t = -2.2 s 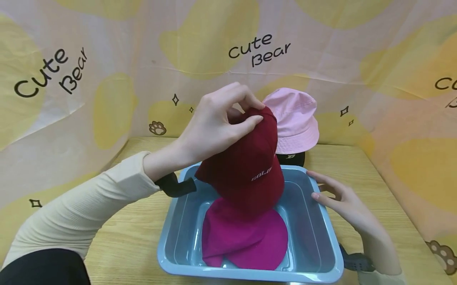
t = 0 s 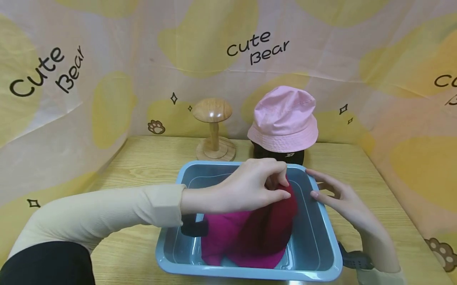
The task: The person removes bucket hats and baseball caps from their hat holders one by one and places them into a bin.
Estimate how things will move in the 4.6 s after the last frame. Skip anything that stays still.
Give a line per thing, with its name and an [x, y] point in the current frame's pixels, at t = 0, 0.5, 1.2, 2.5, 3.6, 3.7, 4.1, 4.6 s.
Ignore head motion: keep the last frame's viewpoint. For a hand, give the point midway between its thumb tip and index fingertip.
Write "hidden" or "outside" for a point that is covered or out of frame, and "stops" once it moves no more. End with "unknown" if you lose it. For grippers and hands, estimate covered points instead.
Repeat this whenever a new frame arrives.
dark red baseball cap: [267, 223] [263, 228] [257, 227] stops
left hand: [283, 193] [268, 197] [249, 199] [248, 217] [239, 216] [241, 216] [248, 219] [263, 207]

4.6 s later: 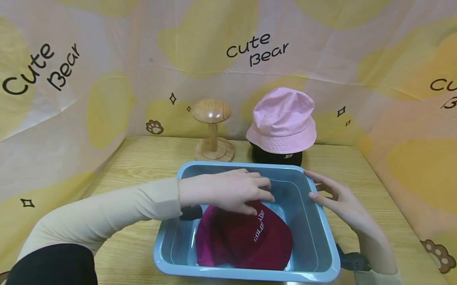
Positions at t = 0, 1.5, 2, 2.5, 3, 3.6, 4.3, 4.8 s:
light pink bucket hat: [282, 121] [282, 121] [286, 123] [286, 124] [287, 124] [289, 121] [294, 112] [291, 109]
left hand: [262, 208] [292, 113] [293, 98] [294, 96] [291, 95] [289, 91] [292, 77] [286, 71]

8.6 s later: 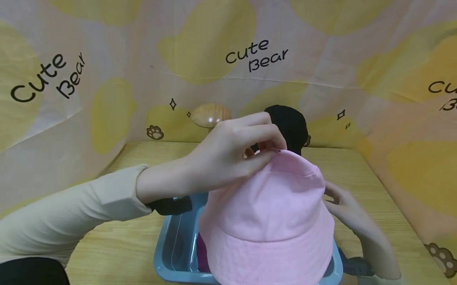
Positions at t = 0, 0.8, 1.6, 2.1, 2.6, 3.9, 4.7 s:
light pink bucket hat: [268, 219] [259, 218] [252, 219] [250, 222] [248, 223] [242, 232] [238, 233]
left hand: [276, 153] [268, 163] [262, 178] [257, 191] [264, 199] [248, 215] [241, 218]

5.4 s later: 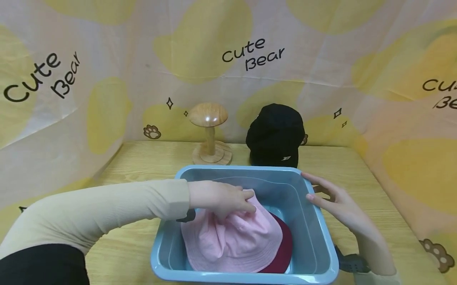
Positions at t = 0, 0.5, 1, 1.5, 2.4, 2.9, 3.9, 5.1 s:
left hand: [236, 221] [241, 222] [260, 219] [277, 191] [294, 130] [297, 126] [290, 126] [291, 128]

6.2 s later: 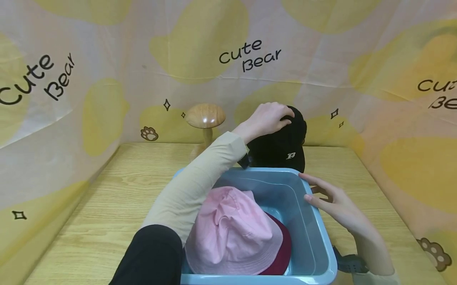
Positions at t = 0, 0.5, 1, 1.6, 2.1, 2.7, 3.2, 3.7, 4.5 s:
black baseball cap: [279, 139] [281, 138] [283, 136] [285, 133] [286, 133] [285, 131] [284, 130] [285, 127] [285, 124]
left hand: [290, 119] [291, 113] [294, 106] [295, 101] [299, 98] [302, 94] [303, 92] [306, 87] [305, 79]

